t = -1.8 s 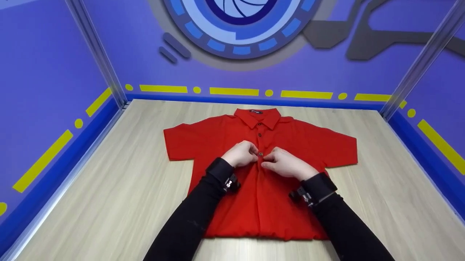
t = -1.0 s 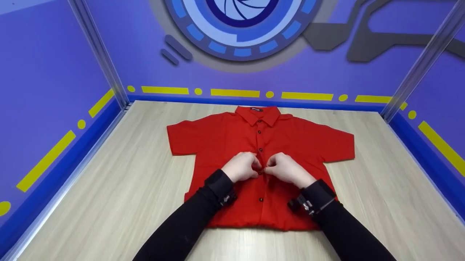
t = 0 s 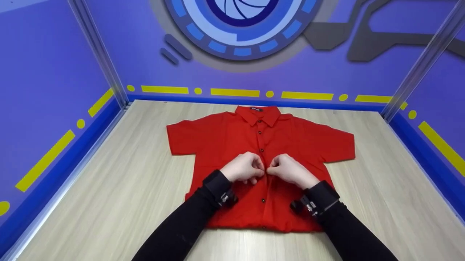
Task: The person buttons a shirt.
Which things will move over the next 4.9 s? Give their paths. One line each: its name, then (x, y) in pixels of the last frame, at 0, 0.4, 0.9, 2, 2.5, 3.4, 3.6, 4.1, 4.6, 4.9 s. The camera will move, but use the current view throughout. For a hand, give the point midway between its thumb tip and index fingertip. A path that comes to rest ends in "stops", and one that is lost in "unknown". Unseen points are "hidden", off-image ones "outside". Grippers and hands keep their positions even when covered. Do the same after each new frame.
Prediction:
right hand: (273, 175) (273, 175) (270, 179) (268, 169) (267, 171) (265, 169) (265, 168) (265, 168) (264, 172) (264, 173)

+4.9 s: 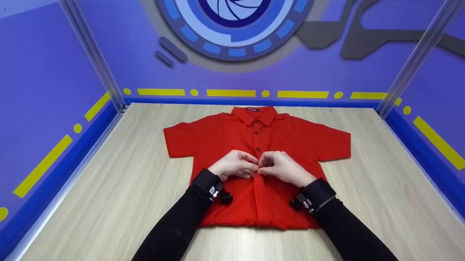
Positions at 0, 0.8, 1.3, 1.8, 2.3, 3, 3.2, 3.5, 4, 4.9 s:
right hand: (261, 172) (263, 173) (263, 172) (264, 174) (263, 176) (264, 176) (266, 176) (266, 176) (266, 176) (267, 180)

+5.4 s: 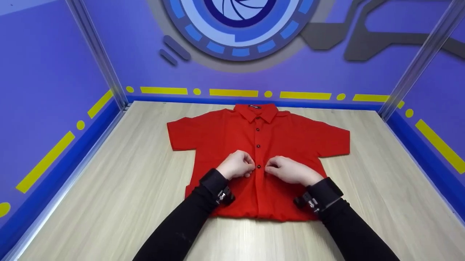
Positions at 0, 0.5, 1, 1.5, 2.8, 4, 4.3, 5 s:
left hand: (256, 170) (258, 174) (262, 186) (261, 192) (263, 186) (261, 184) stops
right hand: (268, 174) (263, 183) (270, 190) (272, 191) (268, 190) (266, 183) stops

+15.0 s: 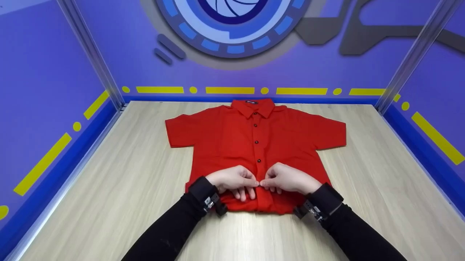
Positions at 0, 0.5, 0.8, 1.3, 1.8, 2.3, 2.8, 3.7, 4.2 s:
left hand: (261, 191) (260, 190) (260, 190) (259, 191) (260, 191) (232, 172) (247, 182) (227, 193) (198, 188)
right hand: (266, 189) (268, 190) (267, 189) (266, 186) (269, 185) (289, 172) (279, 181) (295, 188) (321, 188)

